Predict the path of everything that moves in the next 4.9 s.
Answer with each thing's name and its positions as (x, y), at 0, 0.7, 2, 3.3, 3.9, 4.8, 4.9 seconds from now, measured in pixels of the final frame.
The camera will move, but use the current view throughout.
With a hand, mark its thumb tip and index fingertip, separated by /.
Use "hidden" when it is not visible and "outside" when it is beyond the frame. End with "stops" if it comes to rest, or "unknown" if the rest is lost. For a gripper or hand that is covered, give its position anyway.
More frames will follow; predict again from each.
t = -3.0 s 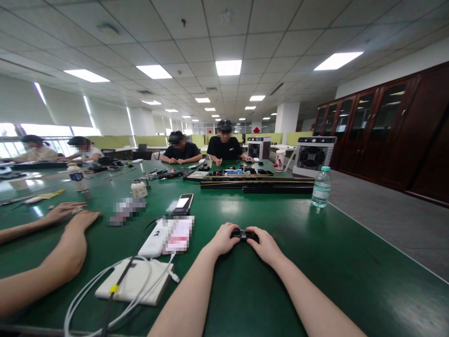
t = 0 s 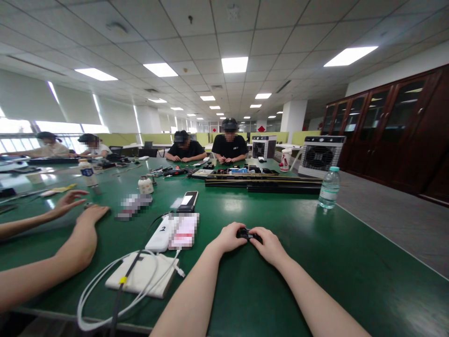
right hand: (252, 239)/(248, 235) (252, 239)/(247, 234) (252, 239)/(248, 235) (252, 239)/(248, 235) (251, 239)/(247, 235) (255, 230)/(253, 226) (257, 229)/(255, 225)

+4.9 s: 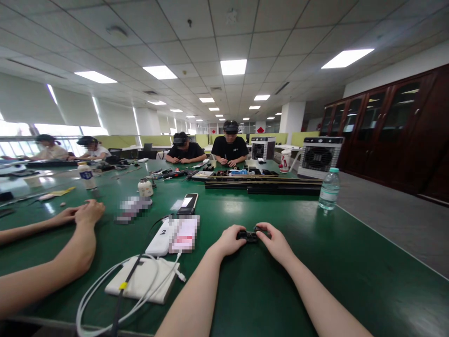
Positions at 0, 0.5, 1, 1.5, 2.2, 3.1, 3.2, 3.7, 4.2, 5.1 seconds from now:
tiny metallic component: (255, 228) (270, 223) (276, 223) (275, 220) (275, 222) (251, 231) hidden hidden hidden (250, 235)
right hand: (258, 232)/(256, 227) (271, 223)/(272, 219) (278, 223)/(278, 221) (277, 221)/(278, 220) (277, 220)/(277, 220) (255, 235)/(251, 231) (254, 240)/(249, 236) (253, 243)/(248, 237) (254, 242)/(249, 236) (256, 241)/(253, 231)

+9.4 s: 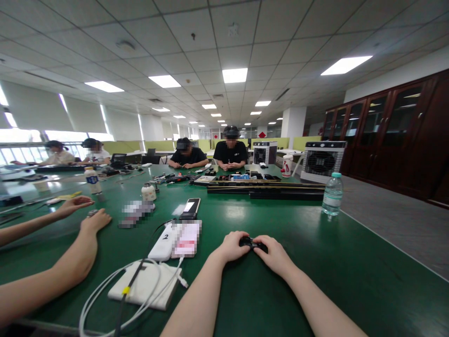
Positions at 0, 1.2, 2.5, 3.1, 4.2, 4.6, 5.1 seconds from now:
tiny metallic component: hidden (266, 227) (271, 228) (261, 226) (251, 241) (251, 240) hidden
right hand: (256, 248)/(251, 243) (266, 231)/(266, 226) (273, 228)/(274, 227) (262, 229)/(262, 224) (258, 247)/(253, 239) (259, 247)/(253, 238) (256, 249)/(252, 244)

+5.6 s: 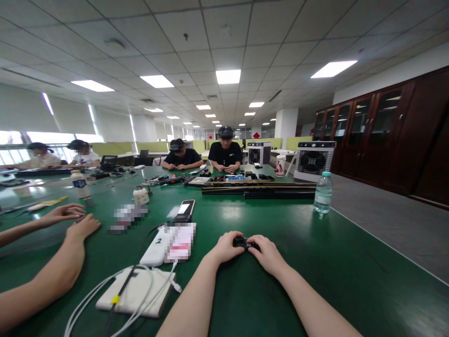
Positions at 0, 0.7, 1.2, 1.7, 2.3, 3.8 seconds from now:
tiny metallic component: hidden hidden (256, 230) (263, 225) (266, 227) (250, 236)
right hand: (250, 248)/(246, 244) (251, 244)/(247, 240) (257, 233)/(255, 228) (263, 228)/(264, 223) (268, 226)/(267, 223) (253, 239)/(249, 233)

